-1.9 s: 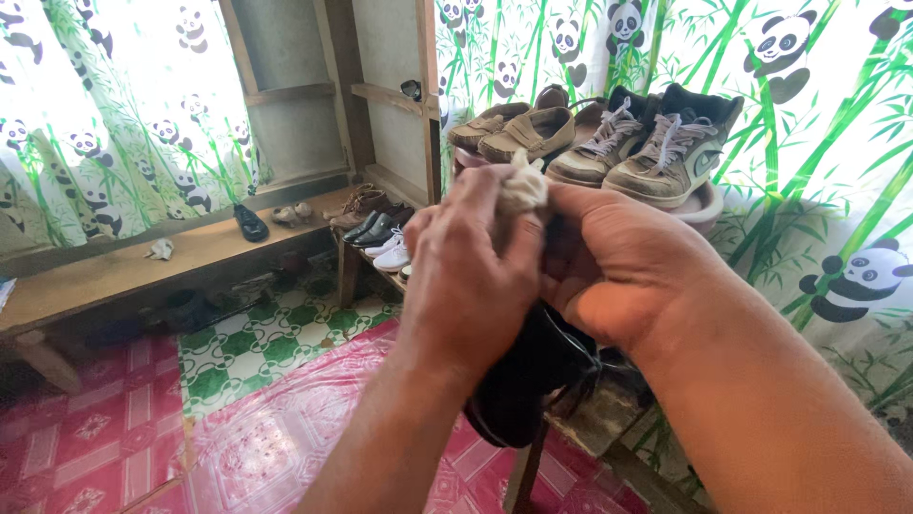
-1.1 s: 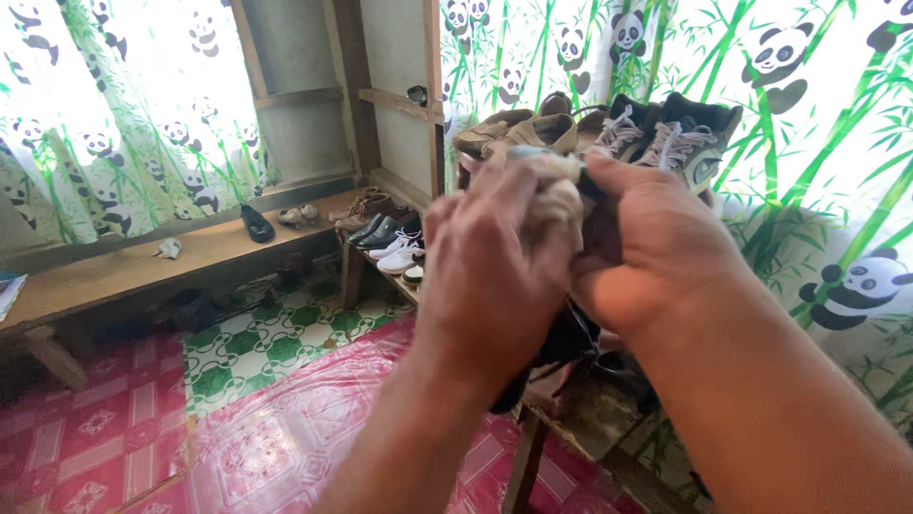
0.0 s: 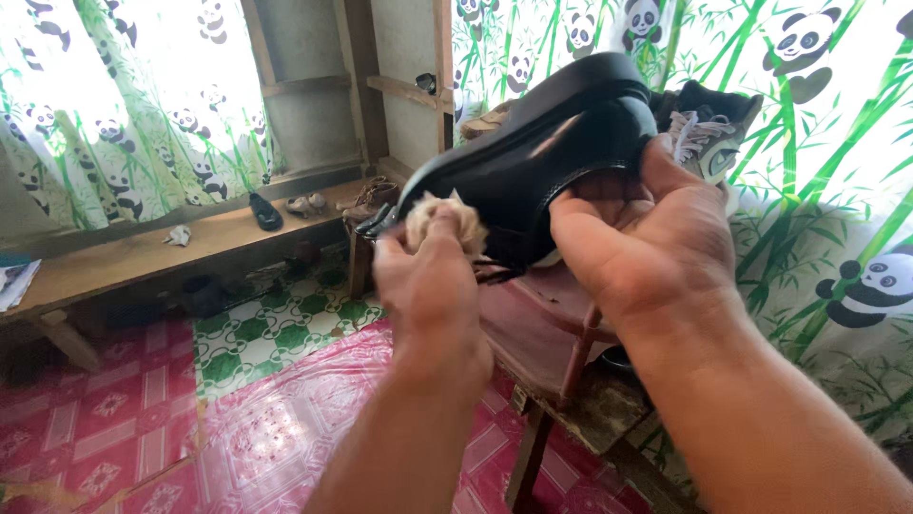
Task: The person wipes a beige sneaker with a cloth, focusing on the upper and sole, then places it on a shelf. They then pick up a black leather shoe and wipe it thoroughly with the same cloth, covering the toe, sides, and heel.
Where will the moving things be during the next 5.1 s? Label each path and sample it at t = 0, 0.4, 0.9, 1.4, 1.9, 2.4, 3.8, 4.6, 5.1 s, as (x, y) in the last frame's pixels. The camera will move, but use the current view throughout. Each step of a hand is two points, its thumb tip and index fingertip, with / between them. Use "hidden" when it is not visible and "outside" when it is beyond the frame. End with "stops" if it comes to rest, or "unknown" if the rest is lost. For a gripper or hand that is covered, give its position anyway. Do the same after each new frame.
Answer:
black leather shoe: (531, 160) (456, 175) (424, 212) (551, 326) (546, 335) (550, 343) (565, 238) (568, 320) (576, 324)
crumpled cream cloth: (445, 224) (373, 242) (343, 213) (451, 246) (473, 234) (530, 183) (602, 280) (560, 170) (554, 236)
left hand: (443, 200)/(436, 205) (389, 189)/(414, 187) (421, 200)/(331, 180) (517, 248)/(492, 276) (477, 224)/(458, 253) (524, 175)/(491, 172) (587, 282)/(604, 225) (575, 183)/(564, 169) (581, 246)/(552, 209)
right hand: (656, 139)/(625, 141) (595, 187)/(567, 179) (558, 200)/(519, 275) (547, 170)/(493, 200) (546, 194)/(517, 227) (552, 173)/(502, 181) (613, 140)/(546, 169) (579, 130)/(525, 161) (592, 139)/(520, 175)

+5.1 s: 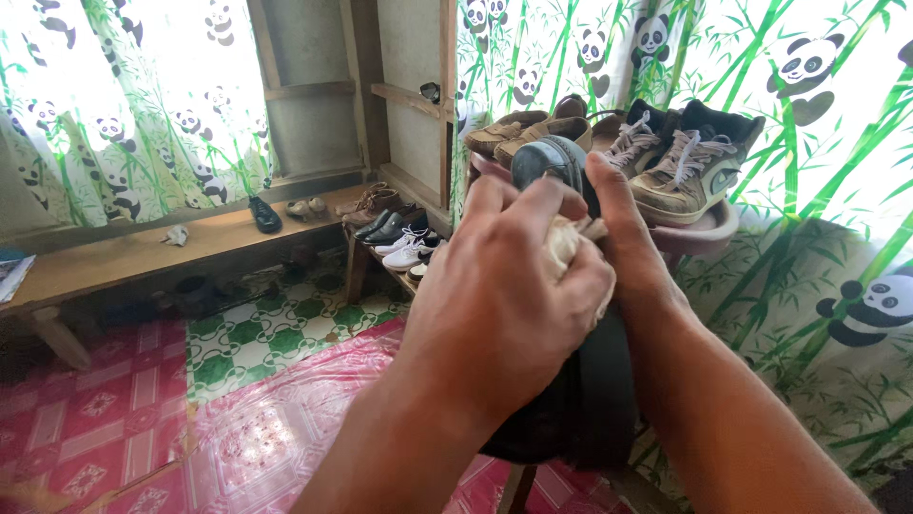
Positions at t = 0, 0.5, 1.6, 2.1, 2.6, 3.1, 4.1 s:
black leather shoe: (585, 343) (560, 341) (597, 345) (601, 337) (588, 323) (561, 245) (558, 321)
crumpled cream cloth: (568, 254) (542, 187) (586, 254) (583, 218) (571, 184) (574, 256) (535, 247)
left hand: (597, 267)/(566, 225) (577, 167)/(548, 197) (572, 265)/(589, 191) (593, 218)/(583, 220) (579, 192)/(562, 166) (592, 275)/(553, 269) (541, 262)/(523, 255)
right hand: (609, 153)/(531, 186) (583, 162)/(527, 185) (592, 158)/(550, 184) (583, 170)/(551, 182) (584, 148)/(550, 163) (559, 122)/(504, 174) (536, 142)/(478, 173)

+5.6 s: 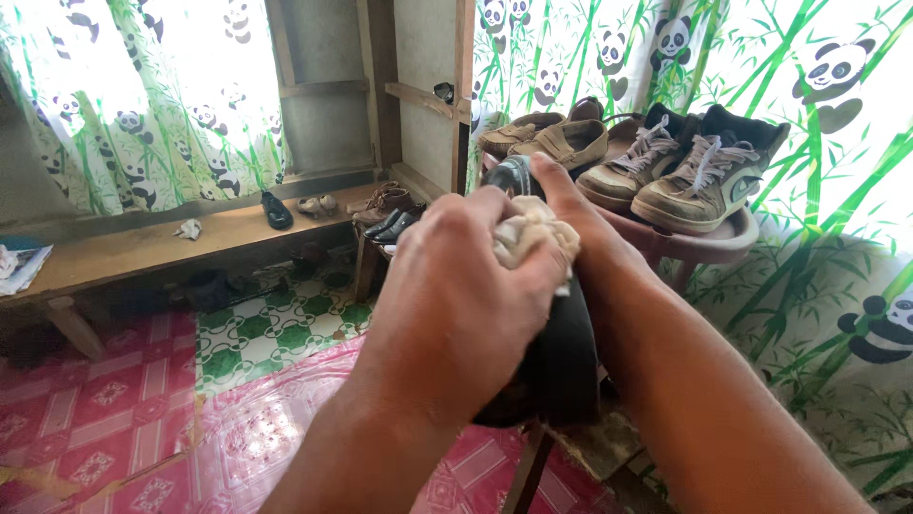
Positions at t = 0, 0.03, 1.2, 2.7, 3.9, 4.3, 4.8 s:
black leather shoe: (559, 321) (563, 325) (538, 207) (562, 212) (594, 312) (608, 317) (618, 313)
crumpled cream cloth: (536, 237) (542, 239) (587, 291) (614, 299) (576, 202) (607, 264) (595, 243)
left hand: (555, 242)/(526, 249) (561, 257)/(536, 257) (587, 323)/(576, 313) (617, 344)/(583, 305) (589, 202)/(567, 191) (592, 286)/(600, 267) (590, 265)/(587, 258)
right hand: (547, 150)/(494, 200) (546, 152)/(496, 200) (568, 155)/(517, 190) (585, 135)/(536, 158) (605, 143)/(543, 177) (625, 134)/(563, 195) (634, 147)/(588, 181)

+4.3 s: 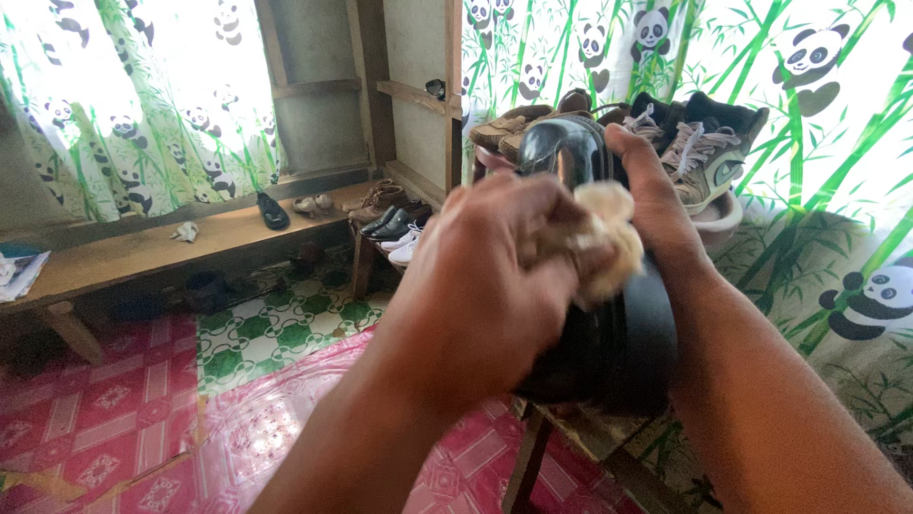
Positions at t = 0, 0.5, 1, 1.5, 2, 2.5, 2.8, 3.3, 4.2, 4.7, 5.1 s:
black leather shoe: (599, 300) (609, 295) (579, 297) (610, 301) (588, 289) (598, 300) (587, 291) (622, 288) (635, 271) (613, 264) (600, 276)
crumpled cream cloth: (593, 243) (582, 225) (554, 146) (596, 246) (573, 163) (599, 159) (579, 126) (626, 229) (605, 230) (595, 155) (573, 208)
left hand: (580, 263)/(587, 247) (577, 244)/(576, 240) (555, 148)/(544, 129) (581, 269)/(583, 250) (562, 174)/(558, 179) (579, 188)/(589, 189) (567, 122)/(570, 150) (620, 254)/(618, 249) (566, 251)/(585, 226) (583, 168)/(585, 182) (540, 246)/(554, 232)
right hand: (612, 123)/(555, 184) (620, 136)/(578, 169) (600, 125)/(559, 156) (601, 121)/(554, 156) (594, 121)/(553, 157) (585, 148)/(567, 136) (601, 144)/(579, 132) (632, 112)/(592, 150) (636, 101)/(573, 154) (621, 124)/(605, 126) (605, 117)/(554, 150)

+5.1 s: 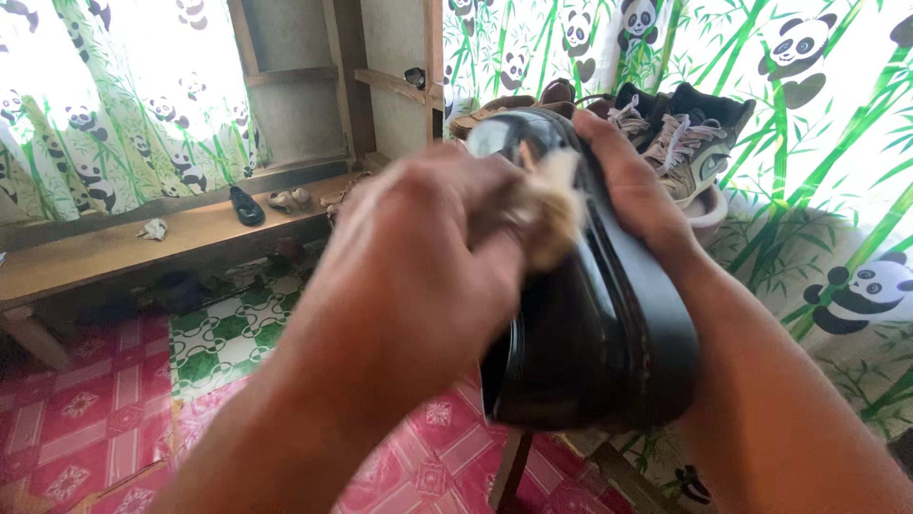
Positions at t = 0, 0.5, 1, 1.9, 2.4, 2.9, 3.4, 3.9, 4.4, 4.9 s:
black leather shoe: (578, 278) (593, 300) (586, 261) (568, 285) (585, 237) (560, 268) (574, 267) (580, 273) (557, 253) (609, 289)
crumpled cream cloth: (545, 211) (584, 193) (573, 269) (512, 189) (594, 268) (488, 118) (525, 188) (569, 150) (483, 174) (597, 221)
left hand: (512, 251)/(527, 235) (588, 211)/(590, 216) (565, 292)/(586, 256) (523, 188)/(542, 199) (560, 276)/(564, 261) (487, 97)/(485, 133) (505, 221)/(519, 208) (571, 155)/(559, 173) (462, 193)/(472, 197) (575, 266)/(574, 258)
right hand: (579, 114)/(528, 149) (580, 115)/(541, 139) (581, 119)/(543, 156) (556, 116)/(527, 151) (589, 107)/(553, 148) (563, 105)/(536, 141) (588, 101)/(550, 132) (549, 153)/(551, 86) (585, 115)/(515, 167) (574, 92)/(530, 134)

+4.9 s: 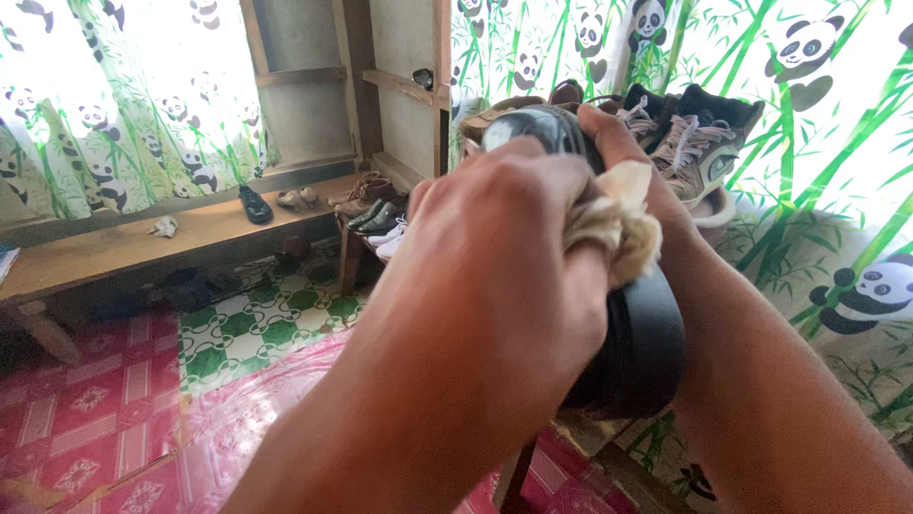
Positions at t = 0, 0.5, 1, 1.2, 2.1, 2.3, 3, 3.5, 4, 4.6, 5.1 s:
black leather shoe: (621, 293) (557, 260) (589, 290) (567, 271) (567, 347) (565, 349) (548, 342) (572, 342) (544, 346) (512, 335) (539, 333)
crumpled cream cloth: (616, 226) (485, 152) (578, 223) (499, 205) (533, 224) (541, 215) (501, 215) (544, 259) (509, 228) (457, 245) (534, 316)
left hand: (593, 270)/(591, 262) (469, 154)/(475, 150) (564, 239)/(555, 257) (481, 226)/(494, 209) (533, 240)/(521, 219) (543, 214)/(529, 216) (504, 216)/(494, 198) (561, 282)/(547, 262) (520, 233)/(501, 222) (453, 254)/(445, 242) (534, 325)/(521, 304)
right hand: (590, 96)/(544, 137) (583, 88)/(543, 122) (585, 109)/(538, 151) (587, 124)/(546, 158) (576, 197)/(537, 227) (578, 201)/(538, 227) (552, 207)/(516, 222) (562, 211)/(513, 243) (547, 208)/(504, 229) (546, 192)/(485, 228) (547, 205)/(502, 244)

